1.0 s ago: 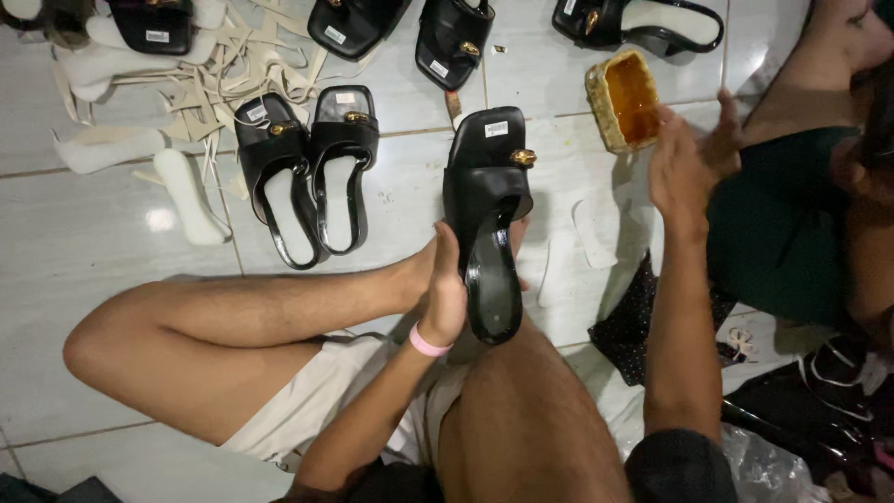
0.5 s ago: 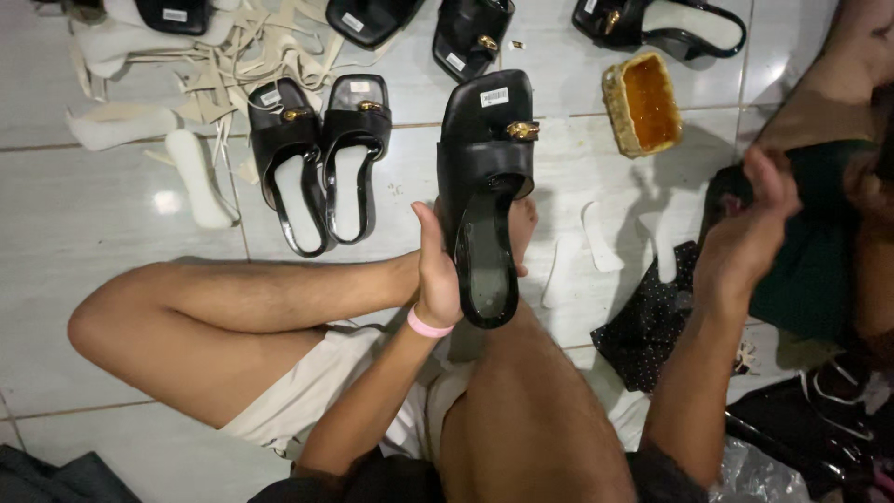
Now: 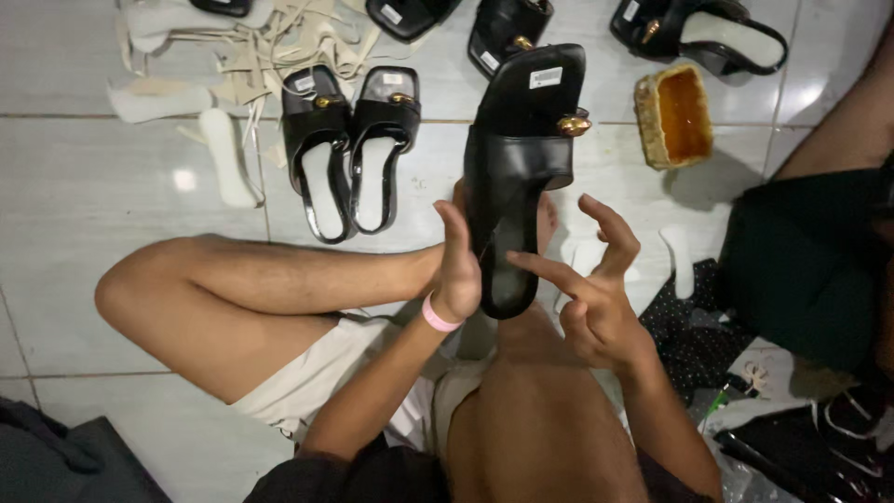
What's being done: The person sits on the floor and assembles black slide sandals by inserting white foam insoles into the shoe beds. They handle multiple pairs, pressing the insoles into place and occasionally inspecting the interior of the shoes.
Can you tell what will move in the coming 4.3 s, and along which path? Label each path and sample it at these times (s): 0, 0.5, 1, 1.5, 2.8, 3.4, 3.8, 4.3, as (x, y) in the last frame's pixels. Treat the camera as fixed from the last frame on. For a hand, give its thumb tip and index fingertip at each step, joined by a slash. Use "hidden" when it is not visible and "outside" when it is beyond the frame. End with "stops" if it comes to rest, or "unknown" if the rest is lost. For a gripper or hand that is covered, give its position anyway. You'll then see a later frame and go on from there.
black slide sandal with gold ornament: (517, 179) (519, 176) (484, 121) (460, 117) (464, 142) (451, 141) (453, 132) (447, 160)
left hand: (429, 204)/(542, 205) (434, 212)/(530, 190) (390, 160)/(472, 119) (379, 172)/(439, 114) (391, 231)/(436, 150) (375, 223)/(412, 150) (370, 201)/(415, 137) (381, 187)/(432, 154)
right hand: (573, 297)/(522, 261) (546, 250)/(532, 217) (541, 306)/(520, 243) (538, 272)/(515, 248) (500, 255)/(486, 195) (505, 270)/(494, 225) (530, 282)/(507, 259) (593, 247)/(630, 186)

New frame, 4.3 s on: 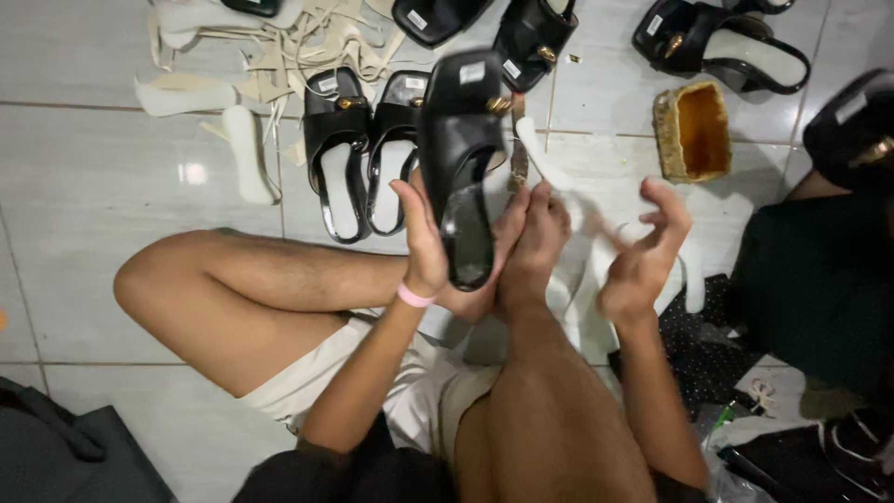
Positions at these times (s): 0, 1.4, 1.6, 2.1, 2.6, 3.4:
black slide sandal with gold ornament: (462, 165) (479, 175) stops
white foam insole: (247, 155) (247, 155) (247, 155) (257, 145) (289, 177) (592, 261)
left hand: (396, 190)/(447, 158) (236, 102)/(216, 57) (249, 85)/(224, 70) (317, 151)/(262, 109) (363, 176)/(337, 138) (567, 282)/(570, 248)
right hand: (606, 258)/(645, 199) (561, 178)/(606, 148) (558, 196)/(603, 174) (547, 195)/(591, 167) (568, 184)/(620, 140) (695, 199)/(692, 178)

